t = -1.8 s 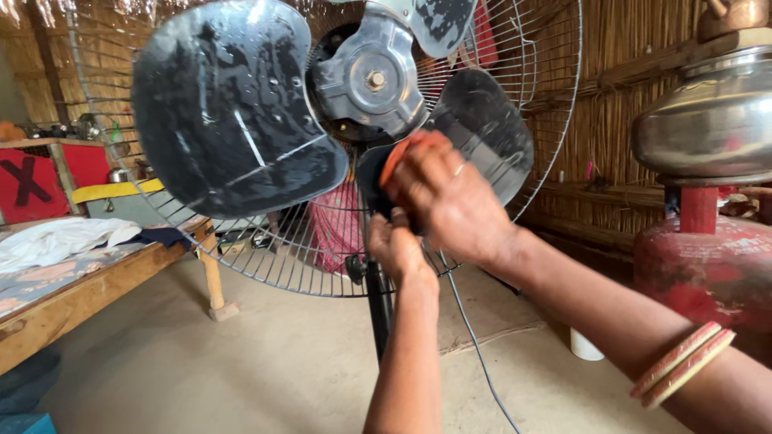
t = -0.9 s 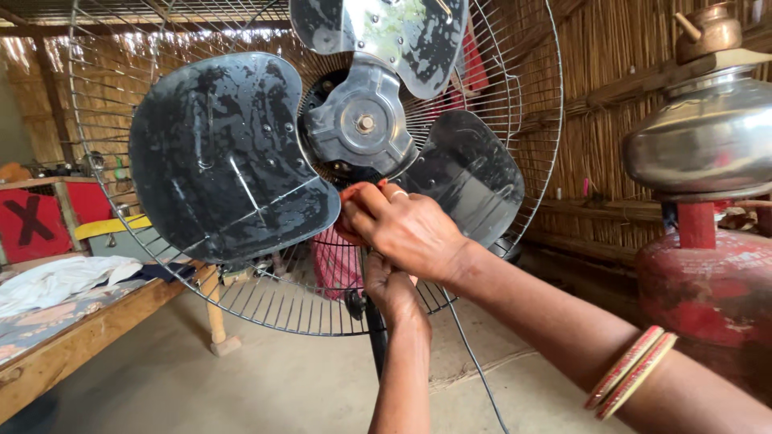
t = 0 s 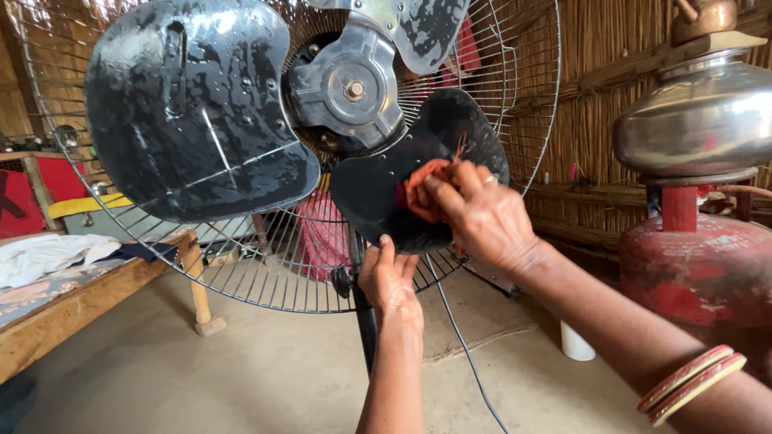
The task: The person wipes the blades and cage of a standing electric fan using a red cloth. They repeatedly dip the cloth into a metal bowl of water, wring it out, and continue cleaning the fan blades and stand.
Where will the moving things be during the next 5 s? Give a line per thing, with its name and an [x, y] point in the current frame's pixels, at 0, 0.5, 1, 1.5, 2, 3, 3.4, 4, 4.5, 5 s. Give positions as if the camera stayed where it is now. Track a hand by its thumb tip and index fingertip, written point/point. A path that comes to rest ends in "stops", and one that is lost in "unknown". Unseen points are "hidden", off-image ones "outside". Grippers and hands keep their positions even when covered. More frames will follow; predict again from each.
red cloth: [427, 189] [392, 245] [456, 217] [445, 139] [470, 200] [420, 124] [395, 202] [377, 176] [392, 155] [351, 148]
left hand: [383, 236]/[390, 236] [362, 258]/[401, 239] [366, 248]/[388, 235] [363, 250]/[387, 236] [363, 254]/[379, 238] [370, 252]/[381, 238] [368, 257]/[381, 242] [368, 261]/[381, 245] stops
right hand: [449, 209]/[428, 176] [412, 276]/[392, 254] [485, 250]/[452, 220] [452, 150]/[451, 133] [486, 206]/[481, 180] [435, 147]/[426, 118] [417, 226]/[389, 195] [398, 202]/[379, 178] [409, 165]/[397, 138] [379, 174]/[359, 140]

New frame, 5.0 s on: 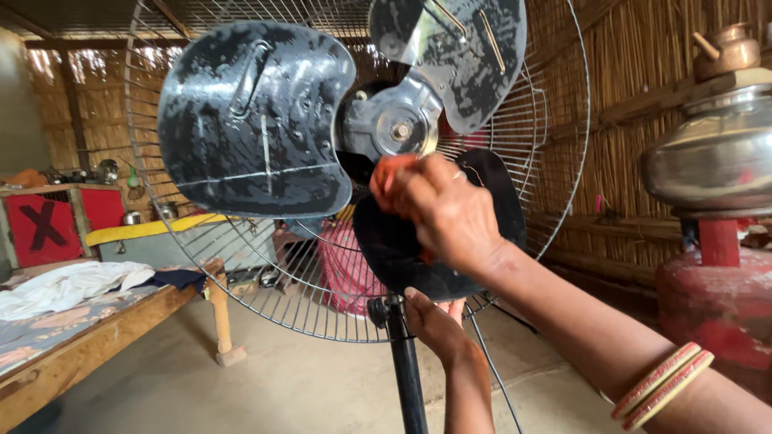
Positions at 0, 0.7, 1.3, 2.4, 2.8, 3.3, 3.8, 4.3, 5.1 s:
red cloth: [393, 181] [350, 115] [441, 291] [538, 241] [524, 272] [478, 309] [520, 193] [506, 264] [515, 258]
black three-blade fan rotor: [401, 131] [399, 122] [391, 125] [386, 119] [390, 120] [389, 123] [383, 123] [387, 113] [381, 128]
left hand: [406, 292]/[421, 273] [405, 293]/[413, 275] [401, 286]/[434, 273] [408, 281]/[420, 293] [398, 285]/[410, 288] [399, 295]/[405, 298] [396, 294]/[400, 294] [401, 291]/[387, 292] [539, 337]/[508, 275]
right hand: [420, 205]/[402, 174] [376, 139]/[371, 115] [465, 307]/[446, 284] [544, 270]/[531, 247] [507, 303]/[497, 275] [496, 334]/[477, 316] [533, 207]/[529, 185] [511, 271]/[507, 270] [516, 270]/[507, 256]

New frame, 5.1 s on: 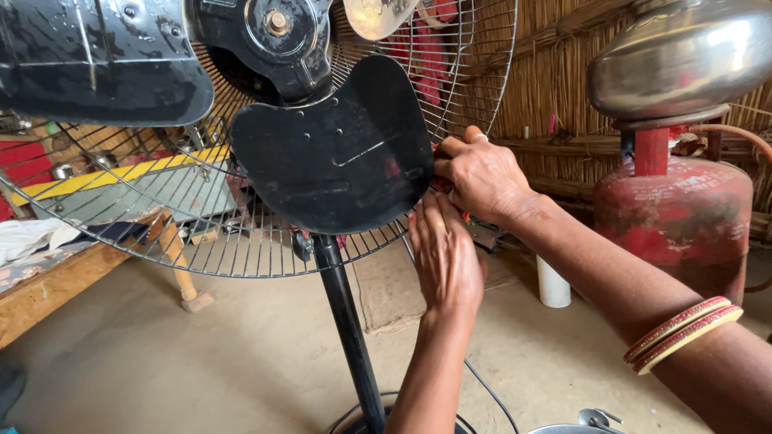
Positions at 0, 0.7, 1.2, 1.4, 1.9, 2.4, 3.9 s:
red cloth: [442, 176] [462, 111] [446, 141] [446, 138] [410, 167] [448, 111] [451, 118]
black three-blade fan rotor: [277, 22] [277, 22] [278, 29] [278, 39] [272, 24] [272, 24] [291, 22]
left hand: [467, 254]/[434, 193] [462, 227]/[440, 174] [446, 215]/[406, 168] [431, 228]/[392, 180] [416, 224]/[408, 191] [407, 226]/[399, 185] [403, 247]/[372, 195]
right hand: [442, 188]/[434, 174] [490, 125]/[465, 108] [473, 164]/[453, 152] [476, 156]/[452, 139] [424, 199]/[415, 184] [463, 135]/[451, 107] [465, 136]/[454, 108]

